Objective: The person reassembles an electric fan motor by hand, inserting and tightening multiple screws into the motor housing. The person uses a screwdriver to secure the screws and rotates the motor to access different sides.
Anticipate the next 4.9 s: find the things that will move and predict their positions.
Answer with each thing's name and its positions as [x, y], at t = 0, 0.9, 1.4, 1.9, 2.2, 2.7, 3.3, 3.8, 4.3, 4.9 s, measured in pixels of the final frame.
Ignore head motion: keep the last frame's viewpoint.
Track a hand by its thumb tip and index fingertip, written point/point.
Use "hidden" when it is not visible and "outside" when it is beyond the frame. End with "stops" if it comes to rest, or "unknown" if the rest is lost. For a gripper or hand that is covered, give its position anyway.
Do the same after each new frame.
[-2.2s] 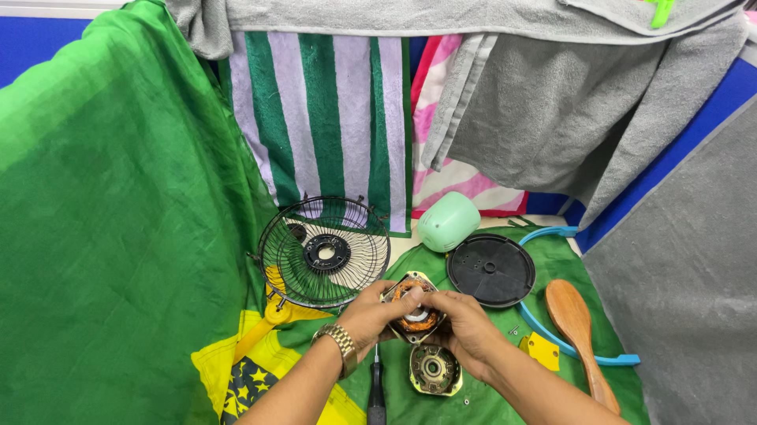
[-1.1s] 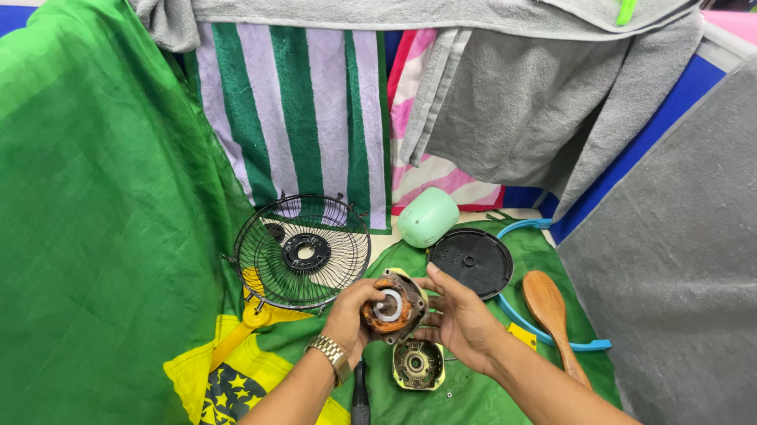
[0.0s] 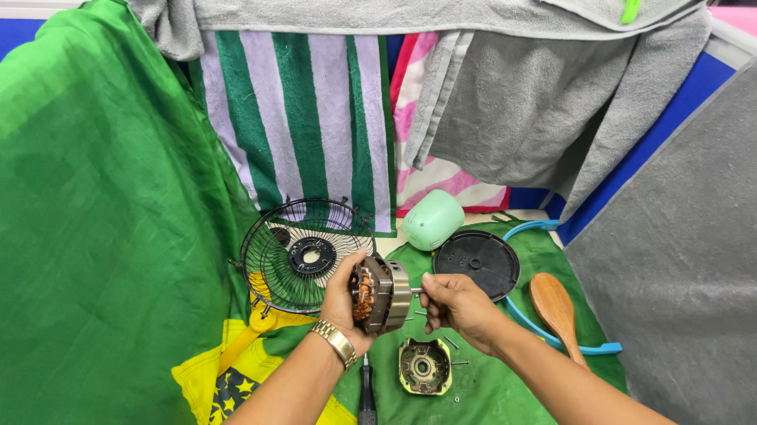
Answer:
metal fan motor with copper windings and shaft: [381, 295] [381, 307] [379, 302] [378, 304] [380, 302] [371, 314] [379, 302] [378, 290] [397, 279] [393, 287]
left hand: [360, 251]/[387, 267] [369, 259]/[386, 274] [368, 256]/[384, 271] [368, 253]/[379, 269] [378, 257]/[387, 274] [367, 268]/[380, 282] [376, 255]/[389, 269] [375, 240]/[389, 254] [388, 232]/[411, 249] [366, 241]/[400, 262]
right hand: [426, 276]/[428, 303] [422, 287]/[425, 311] [420, 280]/[442, 311] [420, 278]/[440, 309] [419, 283]/[443, 310] [411, 304]/[414, 311] [419, 295]/[423, 308] [411, 284]/[416, 290] [428, 259]/[431, 281] [444, 257]/[411, 269]

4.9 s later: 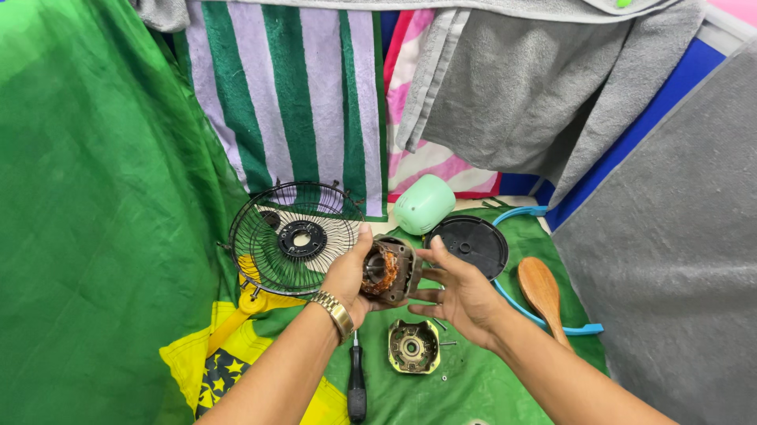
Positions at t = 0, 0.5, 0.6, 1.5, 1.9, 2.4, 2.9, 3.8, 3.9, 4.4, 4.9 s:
metal fan motor with copper windings and shaft: [388, 273] [394, 308] [390, 314] [347, 308] [341, 310] [371, 312] [377, 305] [390, 307] stops
vented metal motor end cap: [414, 347] [414, 347] [414, 347] [400, 334] [424, 310] [400, 304] [405, 309] [400, 308] [399, 309] [400, 309] [393, 310]
left hand: [362, 226]/[395, 248] [385, 256]/[382, 296] [384, 263]/[381, 305] [343, 290]/[337, 299] [328, 285]/[335, 290] [365, 281]/[369, 289] [360, 274]/[374, 280] [391, 289]/[383, 285] [392, 292]/[382, 286] [393, 292]/[386, 291] [381, 290]/[382, 288]
right hand: [439, 242]/[407, 255] [408, 288]/[392, 305] [405, 296]/[390, 310] [401, 364]/[407, 304] [434, 303]/[426, 308] [421, 285]/[399, 289] [421, 289]/[414, 277] [378, 341]/[403, 265] [380, 341]/[407, 268] [378, 340]/[412, 268] [421, 295]/[406, 299]

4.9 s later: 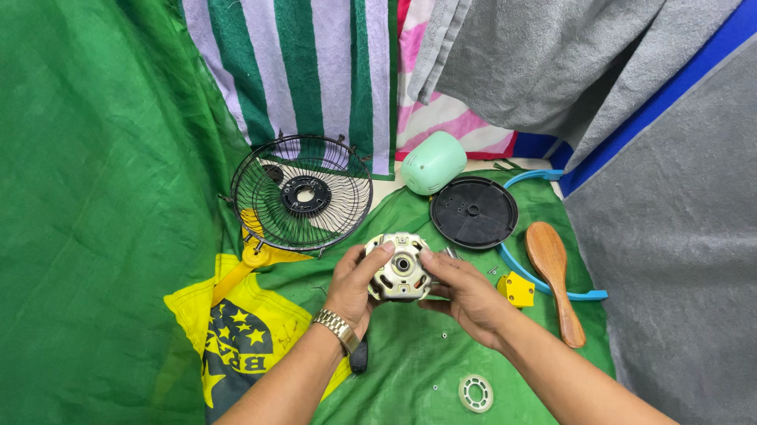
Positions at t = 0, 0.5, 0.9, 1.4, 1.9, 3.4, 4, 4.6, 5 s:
metal fan motor with copper windings and shaft: [397, 269] [401, 283] [394, 288] [399, 289] [399, 297] [411, 253] [421, 257] [419, 260] [405, 250]
vented metal motor end cap: [400, 267] [405, 279] [398, 284] [405, 289] [403, 302] [393, 275] [408, 281] [411, 284] [405, 274]
left hand: [385, 248]/[385, 246] [388, 252]/[396, 262] [382, 256]/[393, 269] [395, 266]/[398, 266] [384, 250]/[382, 266] [376, 226]/[400, 221] [392, 226]/[413, 234] [407, 234]/[411, 241] [383, 226]/[392, 231]
right hand: [427, 253]/[410, 258] [429, 265]/[409, 276] [414, 286]/[399, 285] [422, 297]/[408, 283] [401, 319]/[410, 273] [393, 305]/[433, 239] [406, 307]/[430, 242] [420, 308]/[423, 231] [421, 293]/[420, 249]

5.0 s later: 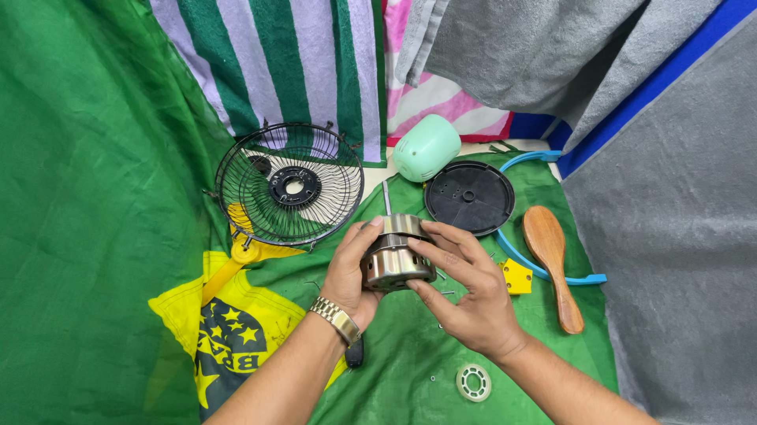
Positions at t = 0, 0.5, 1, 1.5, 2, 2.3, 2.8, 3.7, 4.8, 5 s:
metal fan motor with copper windings and shaft: [397, 244] [400, 243] [402, 247] [400, 254] [398, 256] [397, 264] [411, 245] [435, 257] [391, 263] [377, 274]
vented metal motor end cap: [397, 269] [402, 271] [404, 276] [403, 280] [398, 282] [396, 288] [405, 269] [440, 251] [392, 252] [376, 262]
left hand: [374, 219]/[384, 224] [381, 221]/[390, 222] [386, 228]/[392, 228] [389, 226]/[386, 237] [381, 226]/[382, 242] [376, 226]/[381, 251] [358, 214]/[391, 220] [397, 231]/[414, 250] [385, 246]/[394, 257] [373, 257]/[378, 268]
right hand: [415, 290]/[412, 244] [419, 288]/[418, 246] [425, 293]/[430, 253] [416, 303]/[425, 222] [407, 306]/[417, 227] [402, 312]/[417, 236] [414, 300]/[431, 230] [456, 255]/[428, 260] [457, 250]/[440, 259] [473, 262]/[471, 256]

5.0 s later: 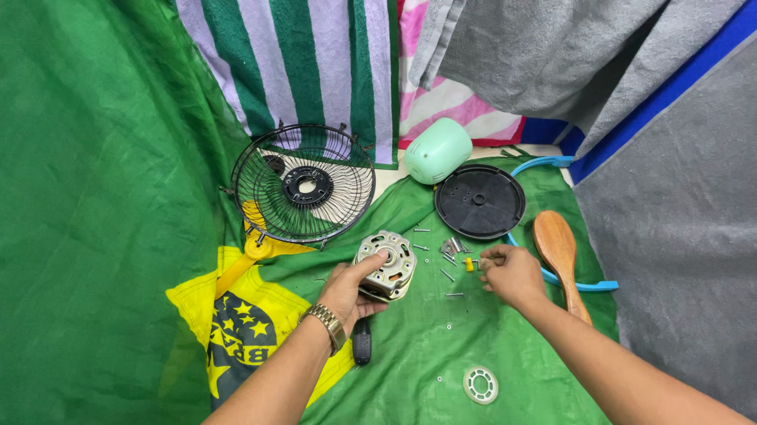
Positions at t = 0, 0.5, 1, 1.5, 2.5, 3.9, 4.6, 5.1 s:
metal fan motor with copper windings and shaft: [384, 270] [376, 266] [378, 262] [382, 272] [377, 271] [373, 264] stops
small silver screw: [450, 259] [450, 259] [452, 260] [459, 268] [399, 295] [386, 282] stops
left hand: [381, 253]/[386, 265] [369, 251]/[373, 258] [373, 246]/[372, 257] [382, 260]/[372, 263] [372, 256]/[369, 262] [367, 249]/[367, 259] stops
right hand: [480, 262]/[479, 256] [455, 267]/[458, 256] [464, 281]/[461, 271] [469, 270]/[467, 265] [406, 304]/[403, 296] [390, 299]/[386, 288] [387, 287]/[390, 280] [386, 287]/[389, 278]

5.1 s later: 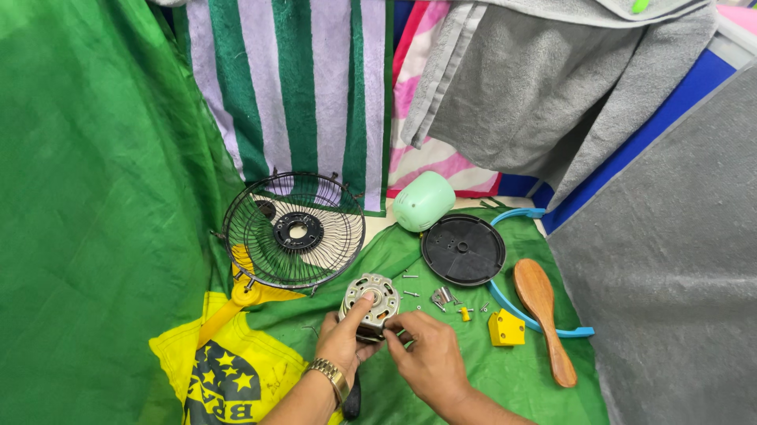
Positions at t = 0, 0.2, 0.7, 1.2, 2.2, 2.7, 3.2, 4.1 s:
metal fan motor with copper windings and shaft: [369, 309] [373, 311] [376, 314] [374, 314] [371, 315] [373, 317] [375, 320] [402, 314]
vented metal motor end cap: [371, 299] [374, 302] [378, 304] [375, 303] [373, 305] [375, 309] [377, 312] [381, 318]
small silver screw: [384, 329] [388, 334] [389, 338] [388, 338] [386, 340] [384, 343] [385, 347] hidden
left hand: [367, 295]/[361, 305] [370, 299]/[361, 306] [376, 303]/[365, 311] [372, 302]/[363, 309] [369, 303]/[363, 310] [371, 308]/[362, 313] [372, 312]/[359, 314] [380, 317]/[367, 309]
right hand: [385, 334]/[388, 325] [389, 338]/[392, 332] [390, 342]/[394, 334] [392, 349]/[390, 336] [400, 335]/[409, 333] [392, 340]/[385, 343] [393, 342]/[386, 341] [413, 333]/[429, 311]

